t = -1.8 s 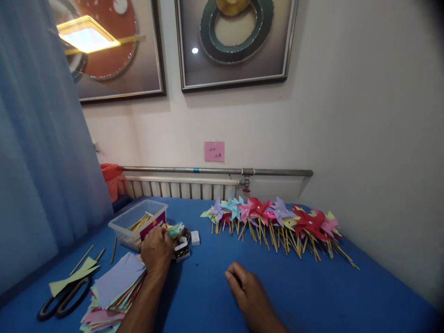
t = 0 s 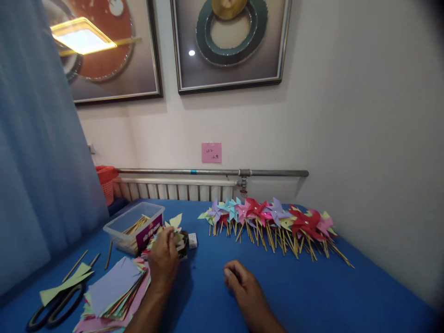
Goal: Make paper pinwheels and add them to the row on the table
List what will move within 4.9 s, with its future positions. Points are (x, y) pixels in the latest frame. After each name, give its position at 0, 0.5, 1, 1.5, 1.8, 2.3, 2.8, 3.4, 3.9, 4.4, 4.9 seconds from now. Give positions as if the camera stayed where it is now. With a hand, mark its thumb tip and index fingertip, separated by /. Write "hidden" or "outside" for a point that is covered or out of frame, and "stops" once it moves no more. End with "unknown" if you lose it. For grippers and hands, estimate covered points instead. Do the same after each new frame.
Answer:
pale yellow-green pinwheel paper: (173, 227) (228, 257) (228, 264) (229, 269) (228, 270) (227, 271) (227, 274) (228, 273) (228, 274) (230, 270) (227, 274)
left hand: (172, 235)/(175, 229) (237, 282)/(244, 282) (218, 254)/(216, 265) (222, 257)/(218, 267) (220, 257)/(217, 266) (220, 257)/(216, 263) (212, 260)/(214, 265) (216, 265)/(222, 272) (218, 265)/(221, 272) (216, 261)/(217, 268) (226, 265)/(218, 275)
right hand: (224, 266)/(224, 276) (238, 259)/(233, 257) (235, 256)/(227, 253) (229, 262)/(227, 257) (230, 262)/(226, 256) (230, 260)/(223, 257) (227, 263)/(222, 262) (231, 257)/(222, 257) (227, 264)/(222, 259) (229, 263)/(225, 258) (227, 265)/(222, 263)

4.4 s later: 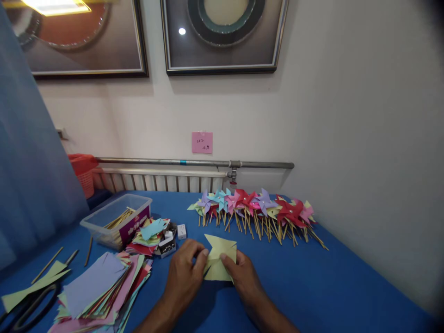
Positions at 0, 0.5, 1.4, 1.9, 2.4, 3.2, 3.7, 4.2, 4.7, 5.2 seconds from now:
left hand: (206, 251)/(207, 258) (216, 255)/(208, 264) (214, 253)/(207, 262) (209, 246)/(204, 254) (213, 256)/(210, 253) (209, 262)/(209, 254) (210, 255)/(208, 250) (213, 255)/(209, 249) (216, 259)/(211, 253) (210, 251)/(207, 250)
right hand: (219, 252)/(215, 247) (217, 254)/(211, 252) (216, 256)/(211, 254) (215, 257)/(209, 254) (215, 259)/(208, 255) (218, 254)/(217, 258) (227, 245)/(220, 242) (217, 253)/(212, 248) stops

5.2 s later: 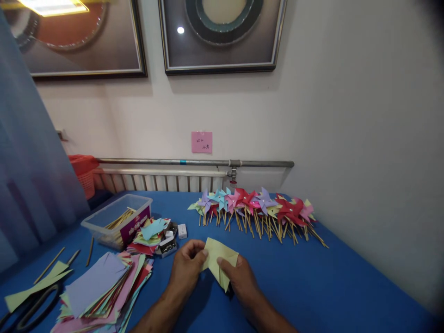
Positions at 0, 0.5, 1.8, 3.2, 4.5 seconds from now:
pale yellow-green pinwheel paper: (219, 261) (222, 261) (221, 262) (218, 265) (218, 248)
left hand: (210, 250)/(207, 250) (209, 257)/(214, 263) (211, 257)/(215, 262) (213, 264)/(209, 269) (219, 254)/(215, 262)

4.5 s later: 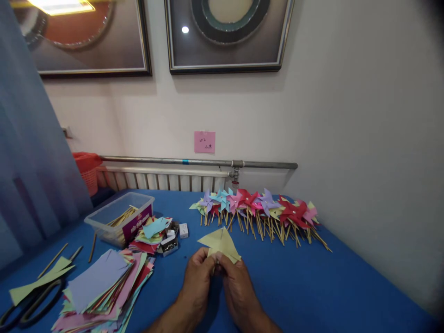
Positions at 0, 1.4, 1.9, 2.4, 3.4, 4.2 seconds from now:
pale yellow-green pinwheel paper: (220, 249) (215, 258) (218, 257) stops
left hand: (221, 254)/(217, 263) (215, 260)/(214, 246) (211, 250)/(207, 251) (212, 258)/(219, 260) (213, 259)/(219, 264) (209, 257)/(217, 258)

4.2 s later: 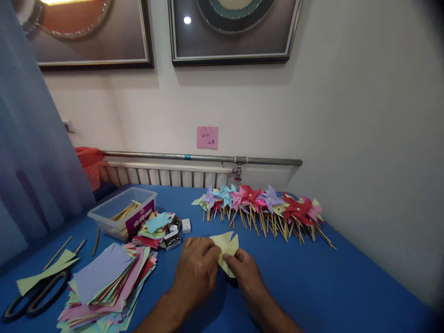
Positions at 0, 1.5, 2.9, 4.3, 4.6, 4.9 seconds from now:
pale yellow-green pinwheel paper: (223, 253) (216, 264) (220, 257) (224, 258) stops
left hand: (213, 253)/(221, 254) (215, 265)/(217, 258) (221, 256)/(216, 251) (214, 252)/(221, 258) stops
right hand: (220, 251)/(218, 247) (218, 266)/(211, 260) (219, 253)/(223, 257) (222, 257)/(223, 258) unknown

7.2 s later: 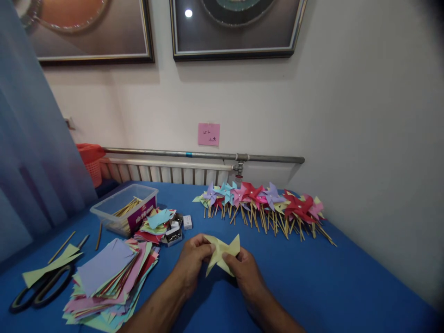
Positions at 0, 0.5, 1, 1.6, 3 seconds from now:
left hand: (217, 248)/(216, 247) (212, 239)/(210, 239) (218, 250)/(226, 248) (217, 246)/(218, 251) (218, 247)/(215, 252)
right hand: (220, 251)/(216, 249) (224, 247)/(220, 244) (225, 244)/(224, 242) (225, 244)/(221, 242) (222, 247)/(219, 243)

